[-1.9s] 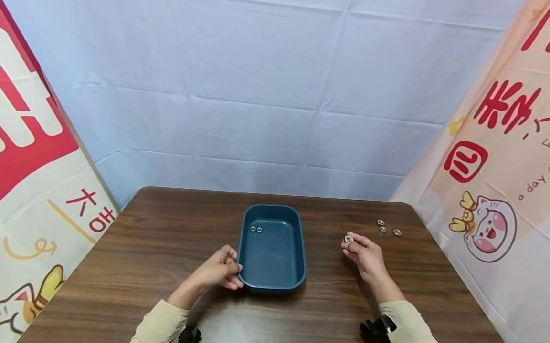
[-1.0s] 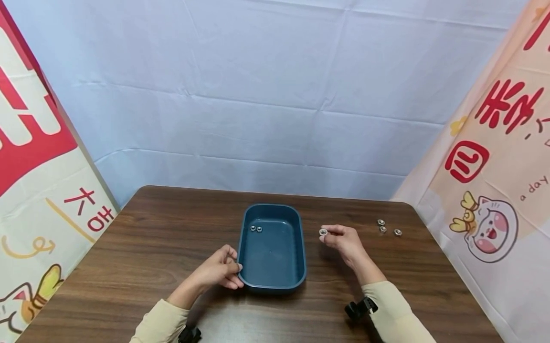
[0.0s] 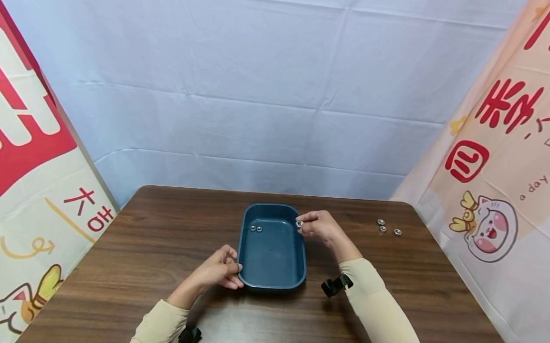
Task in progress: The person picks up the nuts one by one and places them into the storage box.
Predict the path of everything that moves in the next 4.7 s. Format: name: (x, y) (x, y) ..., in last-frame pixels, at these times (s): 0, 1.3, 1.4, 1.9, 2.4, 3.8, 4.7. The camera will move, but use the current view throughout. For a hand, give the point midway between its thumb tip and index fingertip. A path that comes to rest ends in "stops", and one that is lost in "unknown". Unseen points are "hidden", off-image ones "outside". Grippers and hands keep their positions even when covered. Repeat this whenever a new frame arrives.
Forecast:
silver metal nut: (300, 224) (282, 214) (279, 214) (269, 218) (267, 225) stops
right hand: (306, 224) (287, 216) (285, 217) (276, 219) (272, 222) (275, 227) (297, 228)

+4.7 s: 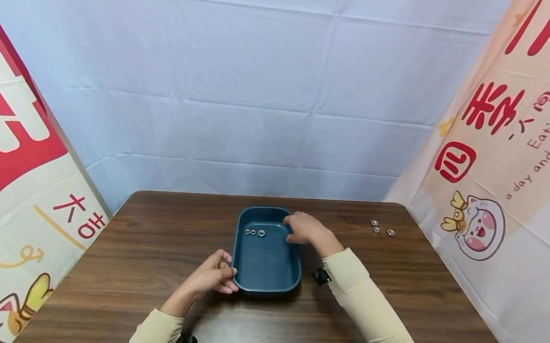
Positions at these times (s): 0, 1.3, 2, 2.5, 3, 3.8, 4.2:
right hand: (291, 231) (339, 239) (357, 241) (368, 239) (377, 234) (388, 229) (382, 227)

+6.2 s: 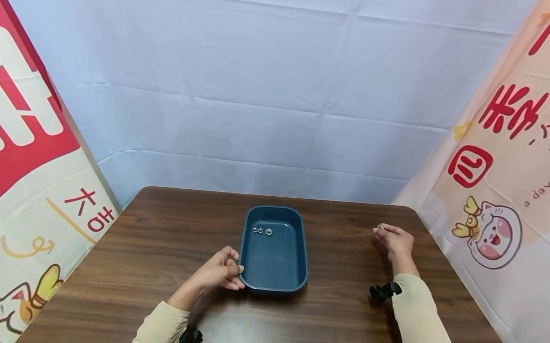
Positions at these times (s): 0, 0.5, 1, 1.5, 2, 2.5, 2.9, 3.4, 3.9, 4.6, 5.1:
silver metal nut: (379, 228) (373, 233) (363, 237) (352, 239) (336, 239) (320, 236) (308, 230) (293, 221) (275, 223) (260, 234) (255, 237)
right hand: (383, 226) (376, 232) (367, 237) (353, 240) (341, 240) (325, 237) (312, 231) (298, 223) (282, 225) (267, 235) (265, 240)

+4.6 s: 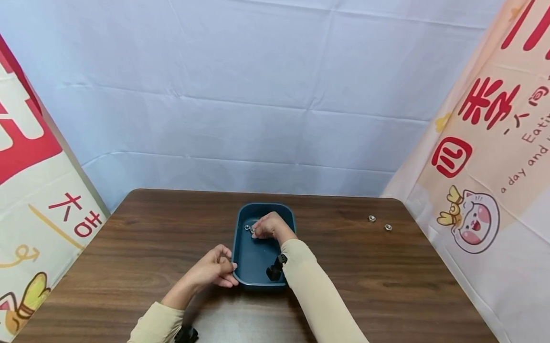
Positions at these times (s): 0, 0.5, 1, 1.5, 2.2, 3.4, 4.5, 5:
right hand: (260, 232) (258, 237) (257, 236) (258, 235) (271, 235) (314, 234) (350, 240) (363, 243)

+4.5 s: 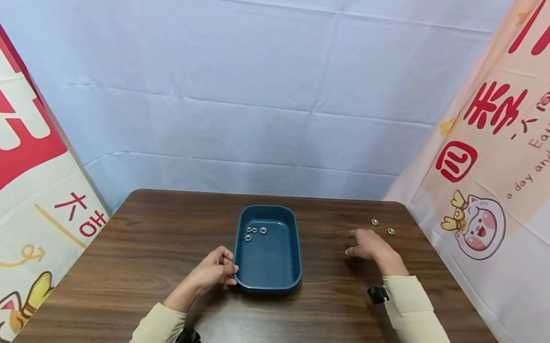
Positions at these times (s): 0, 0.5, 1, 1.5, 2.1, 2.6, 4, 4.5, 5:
right hand: (353, 244) (366, 246) (380, 241) (395, 226) (405, 225) (400, 228) (394, 234) (390, 228) (384, 232)

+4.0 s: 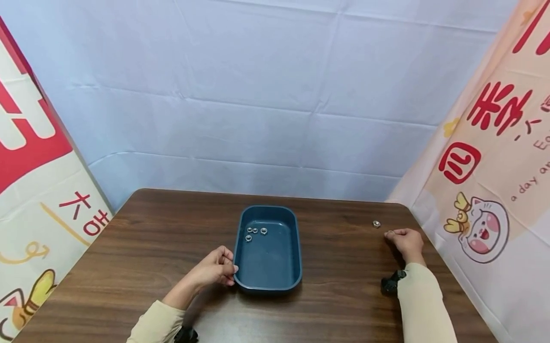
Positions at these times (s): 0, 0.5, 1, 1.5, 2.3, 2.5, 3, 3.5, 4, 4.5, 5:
silver metal nut: (390, 232) (387, 230) (383, 234) (369, 232) (345, 232) (339, 232) (327, 229) (312, 226) (294, 226) (283, 222) (271, 221)
right hand: (395, 235) (391, 230) (386, 233) (375, 233) (350, 231) (345, 232) (331, 230) (316, 227) (299, 228) (289, 222) (277, 222)

